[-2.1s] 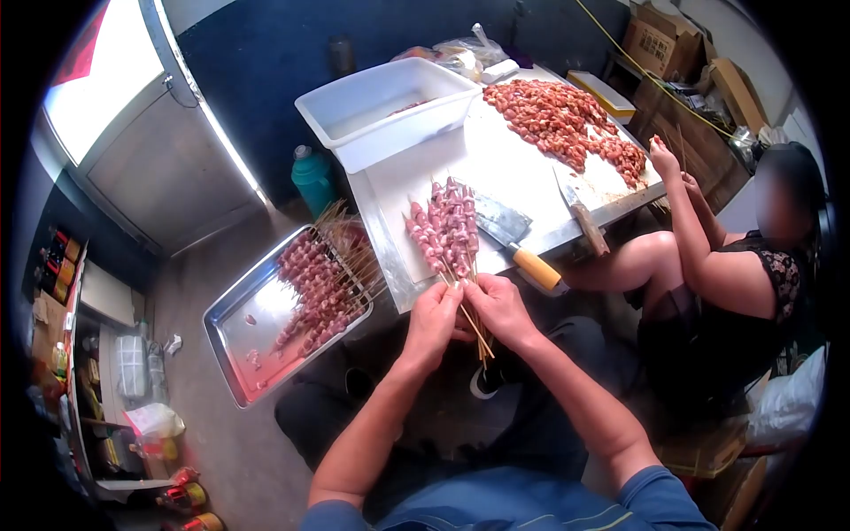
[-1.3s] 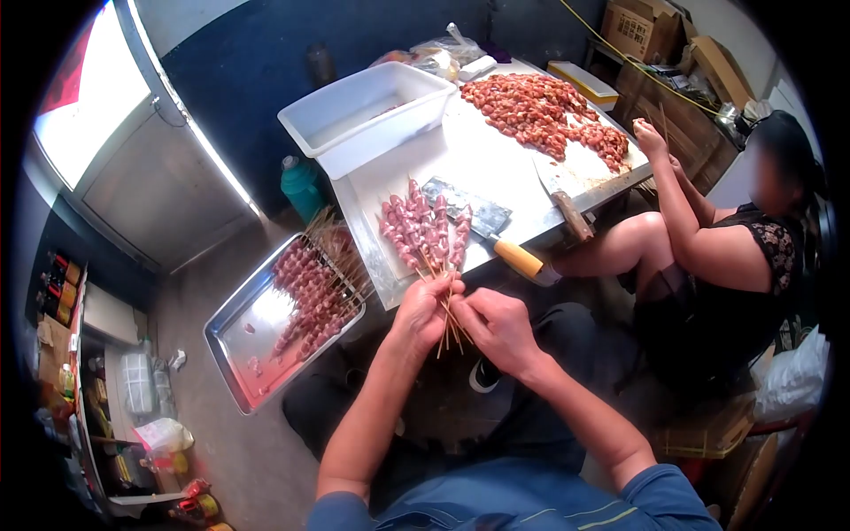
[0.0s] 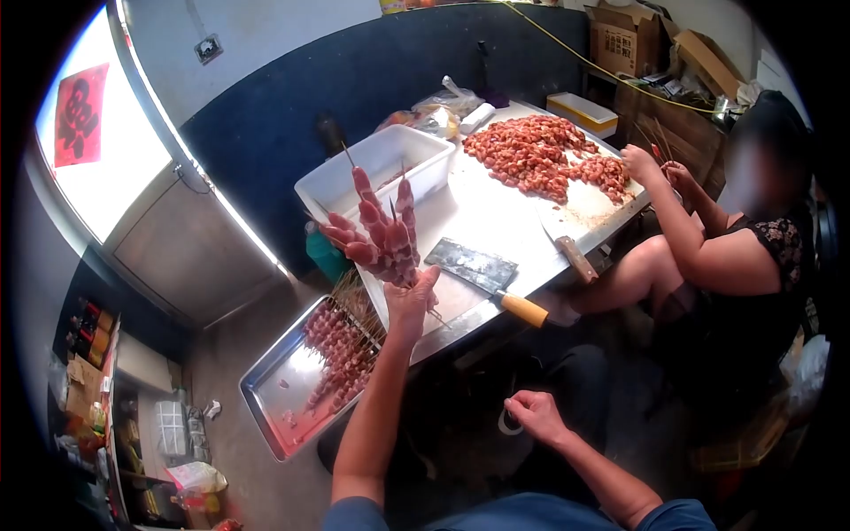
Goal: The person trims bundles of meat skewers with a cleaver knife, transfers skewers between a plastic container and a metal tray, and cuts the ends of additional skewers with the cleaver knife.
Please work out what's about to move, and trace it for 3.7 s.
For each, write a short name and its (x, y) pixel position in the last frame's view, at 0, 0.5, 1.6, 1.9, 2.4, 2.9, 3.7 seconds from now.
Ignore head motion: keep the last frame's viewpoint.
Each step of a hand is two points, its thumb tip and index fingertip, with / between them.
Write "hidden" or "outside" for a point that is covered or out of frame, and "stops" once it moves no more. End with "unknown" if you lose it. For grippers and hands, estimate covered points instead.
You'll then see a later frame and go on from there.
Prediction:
bundle of meat skewers: (385, 244) (385, 249) (430, 312) stops
cleaver with yellow wooden handle: (483, 275) (483, 275) (483, 275) (476, 274) (514, 260) (515, 264) (469, 265)
left hand: (436, 268)/(428, 285) (436, 267)/(431, 282) (452, 340)/(462, 346) (449, 341)/(467, 344) (451, 345)/(466, 337) (454, 349)/(471, 341) (462, 345)/(473, 342)
right hand: (508, 401)/(509, 409) (504, 406)/(507, 414) (528, 310)/(531, 292) (509, 307)/(510, 294) (540, 292)/(543, 277) (545, 295)/(546, 280) (515, 291)/(508, 274)

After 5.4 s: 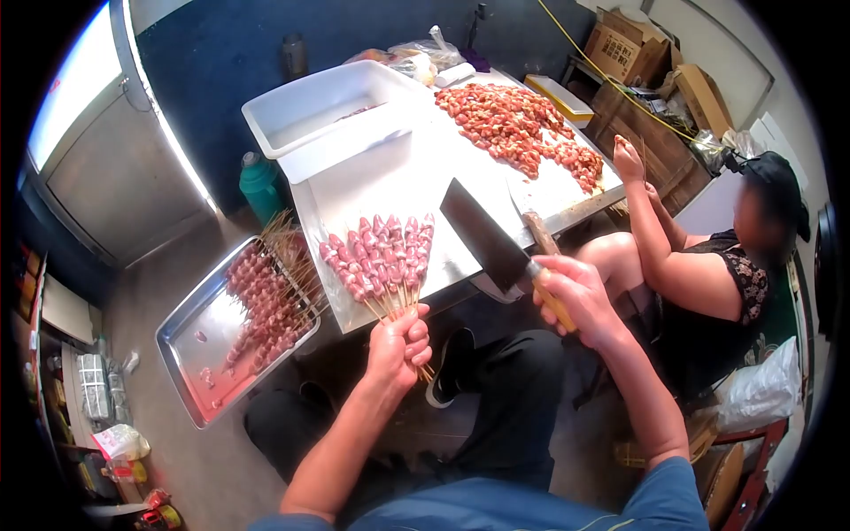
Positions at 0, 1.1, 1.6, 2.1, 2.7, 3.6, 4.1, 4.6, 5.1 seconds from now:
cleaver with yellow wooden handle: (502, 250) (493, 269) (474, 263) (430, 240) (397, 232) (480, 283) (457, 277) (418, 253) (369, 207)
right hand: (544, 272)/(530, 267) (549, 284)/(533, 281) (530, 274)/(514, 279) (475, 257)/(463, 258) (446, 249)/(439, 244) (549, 294)/(531, 289) (517, 288)/(512, 307) (469, 270)/(466, 283) (432, 218)/(433, 245)

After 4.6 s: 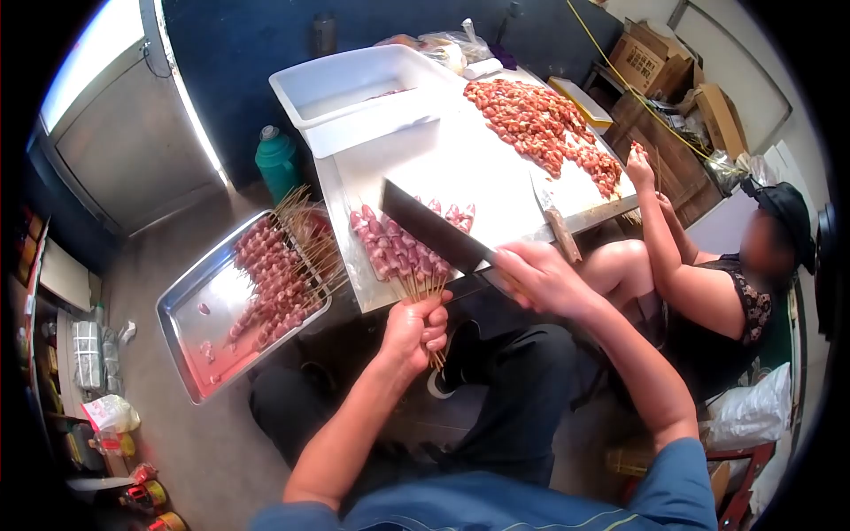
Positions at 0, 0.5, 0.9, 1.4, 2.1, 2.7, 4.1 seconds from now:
cleaver with yellow wooden handle: (452, 236) (410, 184) (490, 258) (462, 244) (487, 239) (489, 230) (466, 239)
right hand: (500, 258)/(493, 271) (472, 202)/(468, 230) (552, 261)/(554, 289) (517, 256)/(527, 278) (542, 241)/(546, 264) (537, 235)/(541, 256) (526, 239)/(527, 264)

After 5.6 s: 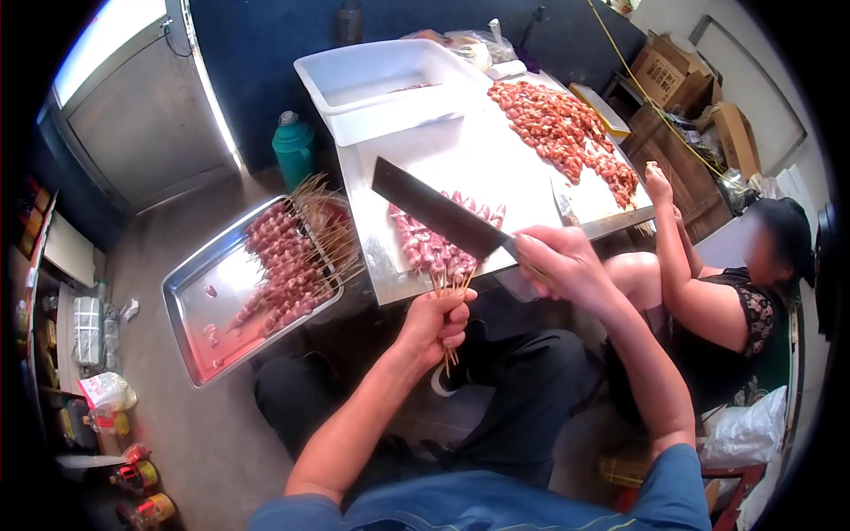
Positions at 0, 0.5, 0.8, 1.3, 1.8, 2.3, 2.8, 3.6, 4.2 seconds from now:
cleaver with yellow wooden handle: (456, 219) (514, 271) (457, 263) (460, 255) (524, 275) (536, 290) (511, 259) (547, 260) (556, 260)
right hand: (527, 242)/(526, 269) (578, 284)/(566, 295) (519, 275)/(512, 277) (530, 269)/(521, 274) (585, 287)/(571, 296) (593, 297)/(585, 318) (563, 277)/(560, 299) (601, 275)/(588, 287) (604, 278)/(599, 298)

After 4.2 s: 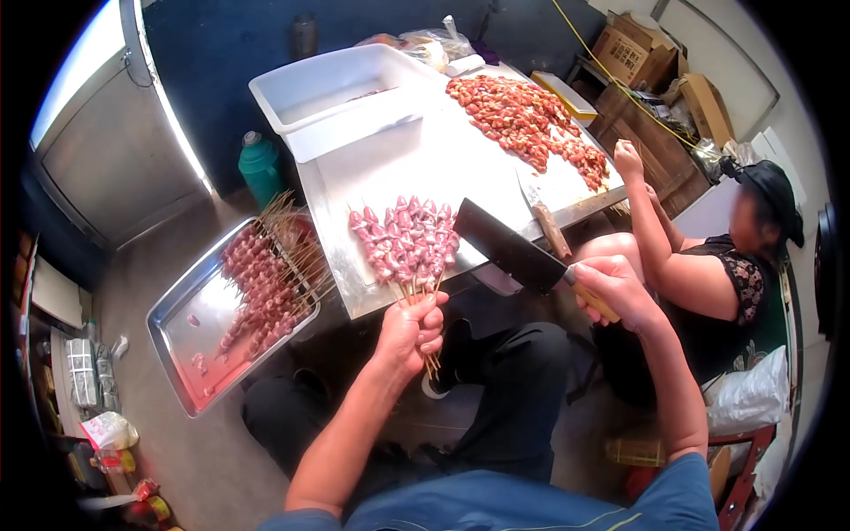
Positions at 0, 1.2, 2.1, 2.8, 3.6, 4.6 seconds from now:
bundle of meat skewers: (409, 248) (341, 190) (408, 260) (407, 260) (405, 247) (401, 249)
cleaver with yellow wooden handle: (525, 254) (538, 263) (490, 275) (490, 257) (517, 259) (488, 245)
left hand: (432, 295)/(442, 297) (331, 255)/(328, 261) (400, 326)/(377, 298) (419, 315)/(431, 320) (429, 302)/(437, 308) (428, 302)/(436, 306)
right hand: (577, 266)/(574, 288) (572, 311)/(550, 311) (521, 308)/(507, 312) (524, 287)/(512, 296) (561, 290)/(548, 282) (530, 268)/(516, 269)

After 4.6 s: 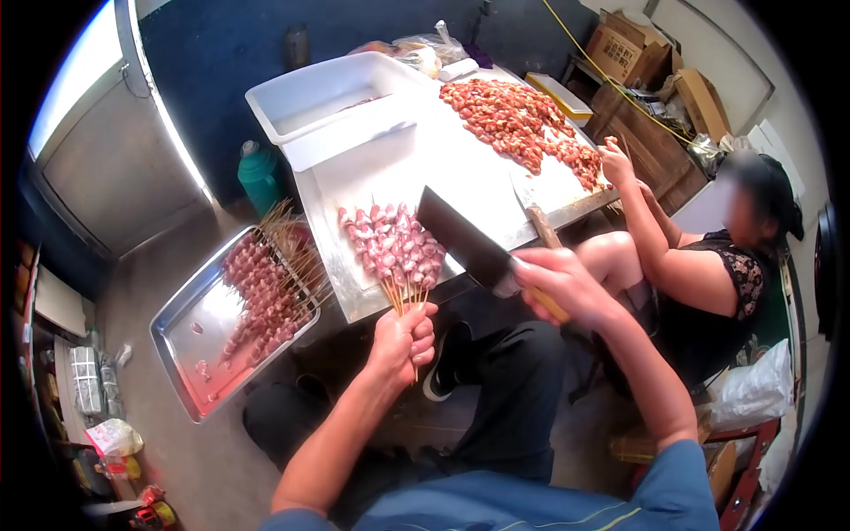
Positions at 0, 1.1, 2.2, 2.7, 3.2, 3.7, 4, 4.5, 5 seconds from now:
cleaver with yellow wooden handle: (479, 248) (433, 203) (448, 198) (495, 261) (483, 279) (449, 256) (484, 252) (501, 278) (462, 269)
right hand: (521, 269)/(508, 271) (477, 212)/(468, 220) (506, 213)/(493, 214) (555, 279)/(538, 279) (541, 301)/(526, 298) (504, 280)/(490, 281) (549, 275)/(534, 272) (560, 299)/(544, 298) (519, 291)/(507, 289)

